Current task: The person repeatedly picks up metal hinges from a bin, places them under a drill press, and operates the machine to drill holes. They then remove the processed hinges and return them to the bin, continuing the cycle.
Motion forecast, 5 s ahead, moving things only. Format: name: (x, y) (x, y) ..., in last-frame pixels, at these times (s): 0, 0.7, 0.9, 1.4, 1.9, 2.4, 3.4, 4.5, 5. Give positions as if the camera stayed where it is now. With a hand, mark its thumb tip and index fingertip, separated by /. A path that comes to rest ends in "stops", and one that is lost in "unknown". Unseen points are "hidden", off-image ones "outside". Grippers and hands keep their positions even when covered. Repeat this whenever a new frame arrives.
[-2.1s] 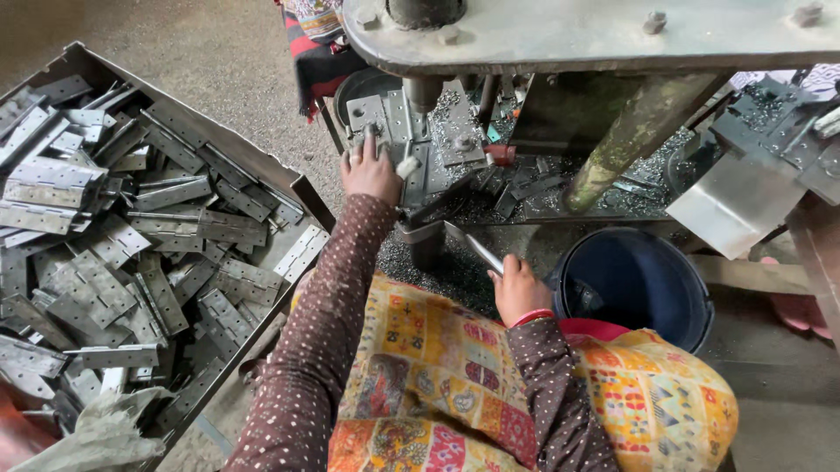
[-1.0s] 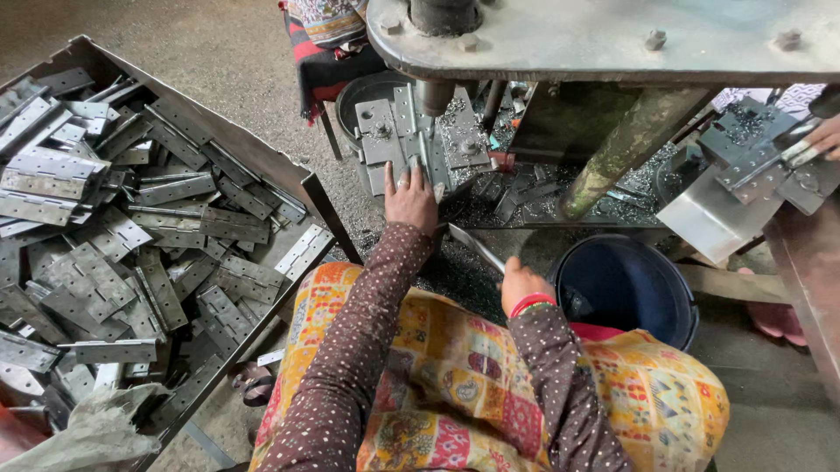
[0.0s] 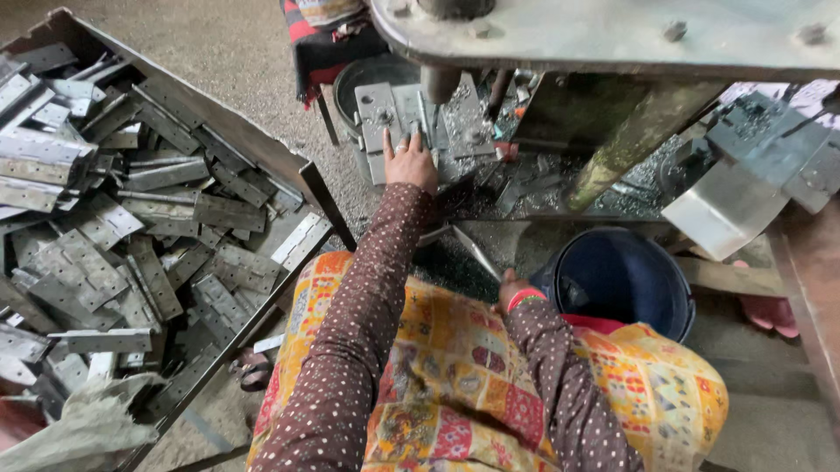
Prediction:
steel press lever handle: (478, 254) (478, 253) (492, 251) (486, 240) (490, 241) (485, 241) (474, 252) (475, 260) (487, 245)
steel butt hinge: (421, 118) (417, 104) (419, 119) (460, 177) (401, 136) (425, 146) (424, 140) (421, 124) (419, 109)
left hand: (425, 161)/(422, 151) (418, 143)/(420, 142) (424, 155)/(423, 152) (446, 187)/(447, 177) (402, 165)/(391, 138) (440, 182)/(426, 157) (427, 178)/(421, 157) (426, 156)/(424, 142) (423, 149)/(422, 142)
right hand: (498, 295)/(509, 283) (495, 304)/(509, 282) (503, 277)/(520, 270) (497, 261)/(516, 255) (498, 262)/(515, 258) (497, 266)/(513, 259) (490, 299)/(504, 277) (498, 300)/(510, 279) (507, 279)/(520, 268)

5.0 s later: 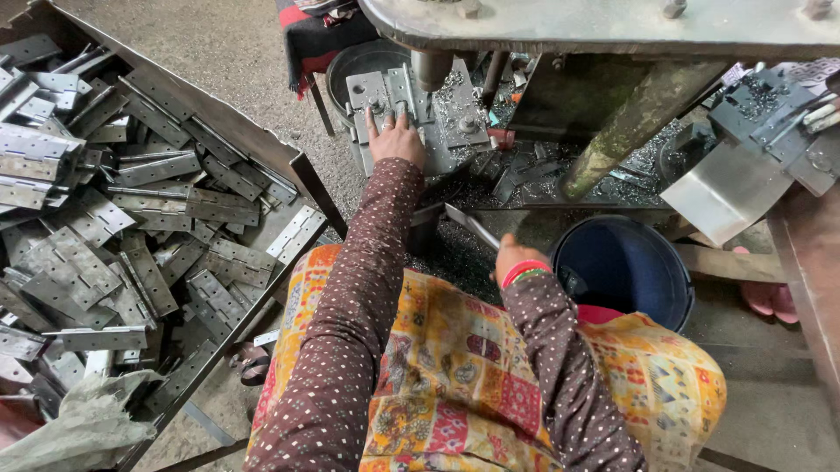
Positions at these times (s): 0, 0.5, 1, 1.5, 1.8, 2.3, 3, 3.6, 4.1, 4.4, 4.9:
steel press lever handle: (482, 232) (481, 239) (473, 236) (483, 236) (483, 236) (485, 237) (481, 237) (473, 242) stops
steel butt hinge: (409, 94) (412, 91) (412, 91) (412, 91) (412, 91) (412, 91) (405, 88) (405, 78) (397, 70) hidden hidden
steel butt hinge: (239, 264) (239, 264) (237, 254) (290, 140) (406, 141) (426, 158) (417, 143) (415, 135) (408, 126) (408, 125) (406, 103)
left hand: (413, 136)/(413, 128) (363, 157)/(362, 137) (251, 259)/(260, 249) (290, 158)/(305, 126) (401, 155)/(404, 133) (428, 190)/(416, 166) (423, 175)/(419, 155) (425, 174)/(416, 153) (411, 154)/(410, 138) (412, 157)/(411, 148) (414, 149)/(415, 147)
right hand: (501, 266)/(515, 255) (502, 265)/(522, 255) (499, 254)/(518, 248) (498, 257)/(516, 252) (495, 260)/(513, 253) (493, 258)/(512, 252) (492, 260)/(509, 254) (501, 261)/(506, 268) (495, 267)/(506, 267) (496, 280)/(507, 265) (489, 294)/(503, 270)

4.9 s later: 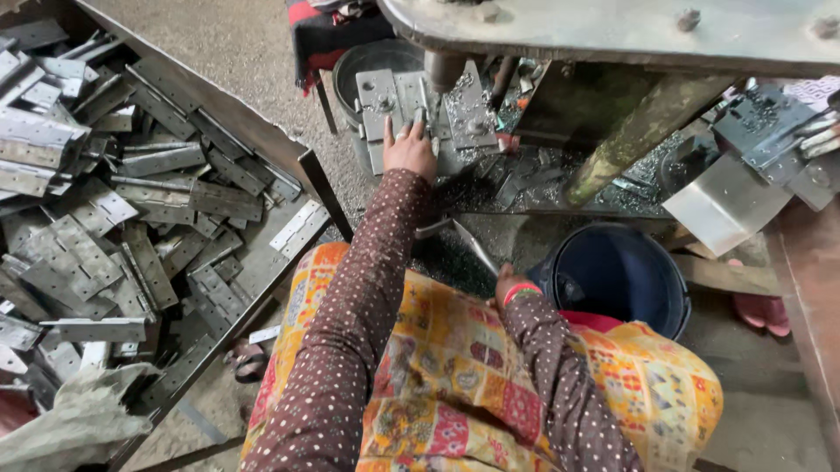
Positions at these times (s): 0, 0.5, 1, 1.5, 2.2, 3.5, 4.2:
steel press lever handle: (478, 249) (475, 257) (477, 239) (489, 185) stops
left hand: (427, 153)/(427, 150) (407, 146)/(418, 137) (472, 306)/(488, 275) (427, 244)/(423, 250) (438, 252)/(430, 248) (477, 300)/(517, 283) (461, 249)/(497, 234)
right hand: (493, 301)/(508, 277) (491, 295)/(509, 282) (493, 279)/(510, 263) (488, 253)/(508, 231) (384, 368)/(383, 360) (430, 323)/(420, 299) (421, 318)/(424, 303)

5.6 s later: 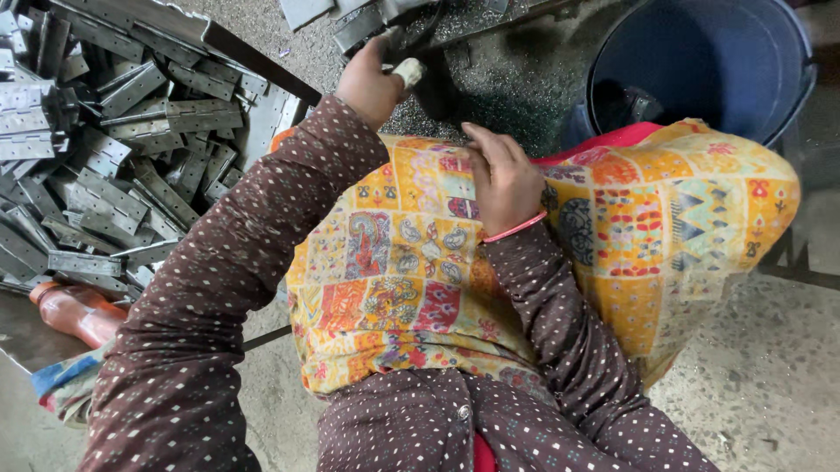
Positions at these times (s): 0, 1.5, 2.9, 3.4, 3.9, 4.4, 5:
steel press lever handle: outside outside (462, 70) (463, 67) (483, 80) (487, 82) (485, 94)
steel butt hinge: hidden outside outside (327, 1) outside outside outside
left hand: (401, 78)/(395, 41) (341, 12)/outside outside (324, 36)/(302, 4) (393, 7)/outside (377, 17)/outside (365, 6)/outside
right hand: (468, 154)/(464, 137) (478, 157)/(479, 143) (482, 88)/(495, 65) (481, 87)/(493, 62) (510, 104)/(524, 92) (519, 108)/(535, 97) (520, 116)/(531, 106)

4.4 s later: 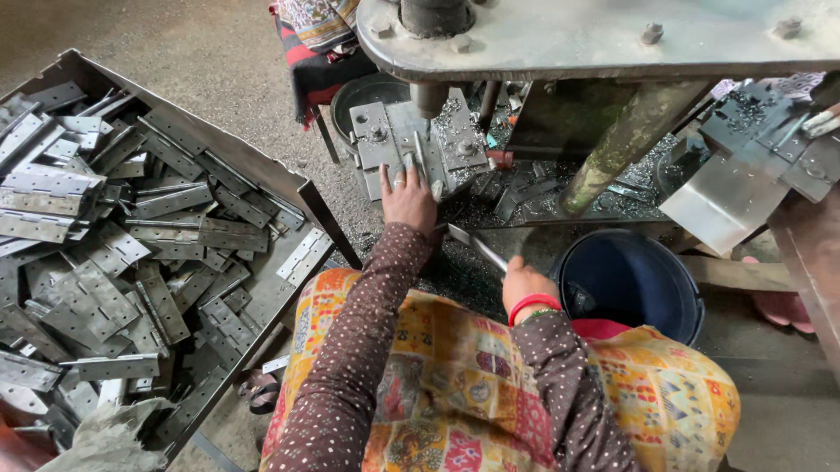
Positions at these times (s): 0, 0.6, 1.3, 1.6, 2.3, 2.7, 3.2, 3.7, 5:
steel press lever handle: (487, 252) (484, 259) (488, 248) (490, 267) (502, 242) (501, 243) (502, 243) (501, 247) (483, 245)
steel butt hinge: (420, 153) (414, 150) (414, 127) (414, 117) (416, 113) (416, 113) (416, 113) (416, 113) (407, 107)
steel butt hinge: (94, 295) (94, 295) (94, 295) (94, 295) (94, 295) (90, 294) (118, 286) (96, 263) (420, 153)
left hand: (423, 188)/(418, 166) (416, 177)/(415, 168) (415, 168)/(416, 159) (418, 155)/(421, 155) (190, 310)/(170, 277) (147, 290)/(113, 291) (147, 295)/(120, 288) (130, 267)/(117, 263) (428, 180)/(419, 156)
right hand: (508, 277)/(520, 272) (507, 284)/(515, 278) (511, 275)/(520, 267) (516, 293)/(526, 280) (507, 266)/(525, 263) (506, 266)/(524, 263) (506, 266)/(521, 259) (504, 269)/(519, 258) (496, 268)/(512, 263)

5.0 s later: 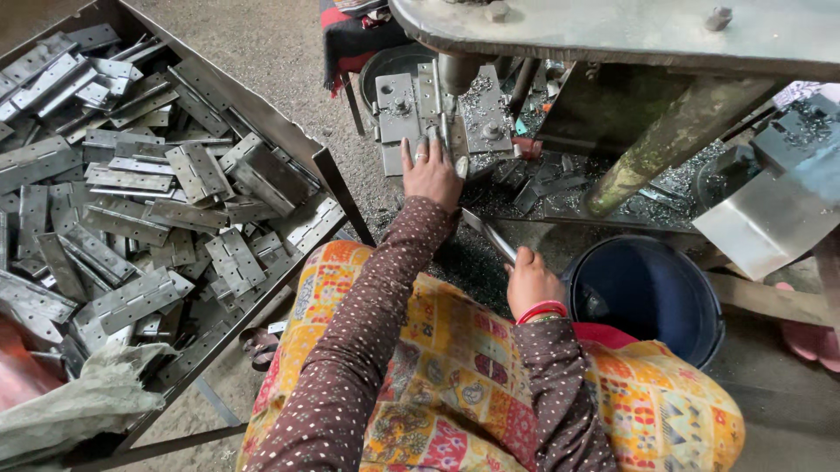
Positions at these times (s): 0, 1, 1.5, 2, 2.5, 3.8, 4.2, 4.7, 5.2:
steel press lever handle: (497, 240) (491, 252) (489, 261) (494, 244) (500, 248) (499, 243) (488, 257) (493, 245) (497, 240)
steel butt hinge: (445, 139) (439, 124) (434, 112) (428, 100) (433, 111) (444, 152) (443, 144) (432, 131) (435, 123)
left hand: (449, 168)/(442, 141) (439, 162)/(436, 147) (442, 153)/(443, 140) (430, 140)/(431, 133) (436, 156)/(437, 152) (440, 184)/(435, 158) (447, 171)/(441, 149) (435, 161)/(432, 143) (438, 164)/(439, 156)
right hand: (509, 265)/(526, 262) (505, 306)/(522, 290) (499, 292)/(521, 292) (509, 278)/(526, 267) (513, 277)/(529, 271) (510, 265)/(527, 262) (512, 288)/(520, 280) (516, 262)/(523, 280) (513, 271)/(529, 260)

